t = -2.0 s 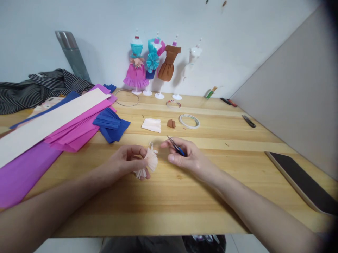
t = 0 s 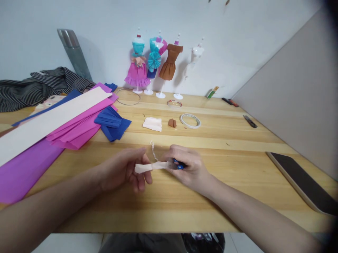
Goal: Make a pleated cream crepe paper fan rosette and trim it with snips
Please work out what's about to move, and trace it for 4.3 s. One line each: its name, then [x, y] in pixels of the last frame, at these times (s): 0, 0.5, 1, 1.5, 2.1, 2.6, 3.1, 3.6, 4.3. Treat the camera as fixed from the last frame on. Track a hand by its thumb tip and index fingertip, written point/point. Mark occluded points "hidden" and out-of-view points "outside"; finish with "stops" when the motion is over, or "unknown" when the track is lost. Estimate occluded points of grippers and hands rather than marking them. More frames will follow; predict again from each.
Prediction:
pleated cream crepe paper rosette: [152, 167] [152, 172] [146, 151] [143, 148] [145, 148] stops
blue-handled snips: [177, 164] [177, 168] [172, 147] [169, 160] [170, 162] [170, 162] [170, 163] [170, 163] [168, 160]
left hand: [147, 148]/[149, 169] [153, 165]/[157, 182] [150, 153]/[150, 157] [149, 151]/[149, 152] [150, 154]/[151, 154] [152, 155]/[149, 156] [152, 158]/[151, 158] [153, 158]/[150, 159] [152, 157]/[148, 160]
right hand: [164, 162]/[163, 168] [167, 163]/[160, 166] [175, 149]/[166, 153] [164, 152]/[158, 162] [163, 150]/[158, 160] [163, 151]/[159, 162] [163, 151]/[159, 162] [163, 151]/[163, 165] [162, 153]/[167, 165]

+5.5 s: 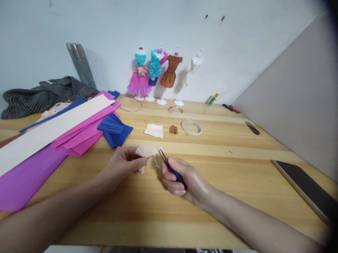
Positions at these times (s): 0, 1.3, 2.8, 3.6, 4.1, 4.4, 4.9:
pleated cream crepe paper rosette: [145, 155] [152, 167] [151, 162] [156, 162] [157, 158] [153, 162] [155, 160]
blue-handled snips: [171, 168] [178, 157] [175, 155] [171, 161] [173, 156] stops
left hand: [151, 160]/[148, 163] [157, 175]/[154, 179] [155, 168]/[153, 171] [158, 170]/[154, 173] [154, 159]/[152, 162] [155, 160]/[150, 167] [164, 173]/[162, 164]
right hand: [166, 158]/[166, 172] [164, 164]/[162, 158] [163, 161]/[166, 164] [156, 168]/[159, 169] [160, 161]/[162, 165] stops

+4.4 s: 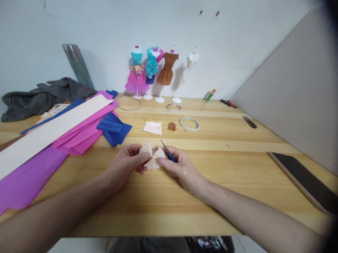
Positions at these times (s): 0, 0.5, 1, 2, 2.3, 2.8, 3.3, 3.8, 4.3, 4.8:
pleated cream crepe paper rosette: [152, 157] [153, 155] [152, 159] [144, 152] [144, 152] [147, 154] [148, 155] [147, 155] stops
blue-handled snips: [170, 153] [169, 152] [171, 152] [167, 155] [167, 160] [168, 162] [164, 156] [164, 156] [163, 156] [165, 158]
left hand: [154, 155]/[149, 162] [162, 166]/[160, 159] [160, 168]/[156, 166] [149, 153]/[149, 150] [150, 154]/[150, 152] [153, 156]/[151, 155] [155, 158]/[152, 156] [155, 159]/[152, 157] [153, 158]/[150, 157] [151, 156]/[149, 155]
right hand: [157, 159]/[158, 160] [156, 157]/[160, 160] [157, 158]/[161, 158] [165, 153]/[160, 162] [164, 153]/[161, 163] [162, 153]/[160, 164] [163, 153]/[164, 166] [163, 153]/[165, 167] [162, 155]/[169, 168] [164, 153]/[162, 166]

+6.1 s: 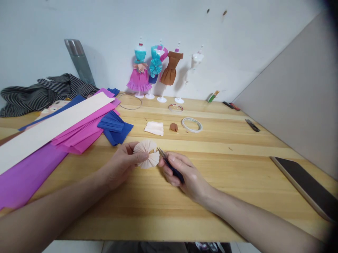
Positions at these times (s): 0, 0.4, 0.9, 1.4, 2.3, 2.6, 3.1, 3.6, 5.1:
blue-handled snips: [170, 165] [170, 166] [171, 166] [166, 160] [164, 160] stops
left hand: [152, 154]/[155, 154] [155, 159]/[151, 156] [155, 161]/[150, 160] [155, 162]/[150, 161] [152, 163]/[147, 164] [152, 164]/[148, 163] stops
right hand: [168, 155]/[162, 165] [166, 155]/[161, 166] [166, 155]/[161, 166] [165, 158]/[164, 168] [164, 159]/[163, 169] [163, 159]/[164, 170] [163, 158]/[165, 169] [164, 157]/[167, 170] [164, 158]/[170, 170]

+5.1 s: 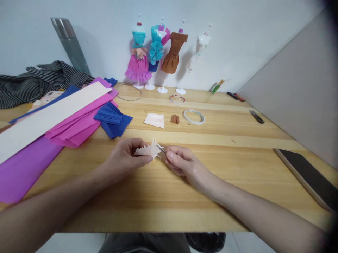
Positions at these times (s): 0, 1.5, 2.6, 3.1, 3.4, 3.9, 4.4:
pleated cream crepe paper rosette: [150, 150] [147, 148] [150, 150] [150, 151] [150, 151] [147, 150] [155, 159]
blue-handled snips: [164, 152] [167, 153] [167, 152] [167, 151] [167, 151] [183, 139] [174, 151]
left hand: [154, 158]/[149, 157] [153, 151]/[154, 148] [157, 154]/[156, 149] [157, 155]/[155, 152] [157, 154]/[156, 149] [153, 153]/[154, 149] [159, 167]/[159, 139]
right hand: [165, 151]/[171, 163] [166, 150]/[166, 162] [166, 148]/[167, 161] [167, 149]/[170, 163] [166, 149]/[171, 163] [176, 146]/[180, 154] [156, 160]/[164, 159]

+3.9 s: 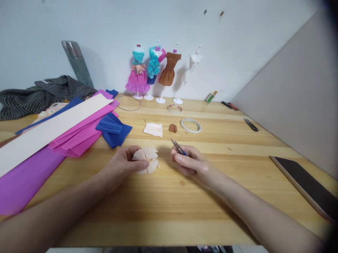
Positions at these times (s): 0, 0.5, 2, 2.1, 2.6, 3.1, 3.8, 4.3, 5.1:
pleated cream crepe paper rosette: [146, 160] [154, 169] [152, 166] [152, 166] [143, 151] [132, 125] [157, 72] stops
blue-handled snips: [180, 149] [172, 160] [170, 163] [169, 163] [177, 157] [167, 144] [179, 99] [178, 94] [175, 100]
left hand: [152, 163]/[153, 158] [158, 176]/[158, 148] [160, 169]/[156, 170] [160, 169]/[157, 170] [147, 150]/[146, 150] [137, 120]/[135, 121] [165, 64]/[162, 73] [162, 67]/[159, 71] [163, 66]/[159, 70]
right hand: [173, 156]/[178, 163] [155, 170]/[162, 168] [158, 172]/[162, 175] [158, 171]/[161, 174] [173, 149]/[168, 157] [166, 138]/[156, 141] [179, 84]/[166, 98] [178, 81]/[166, 92] [176, 86]/[164, 97]

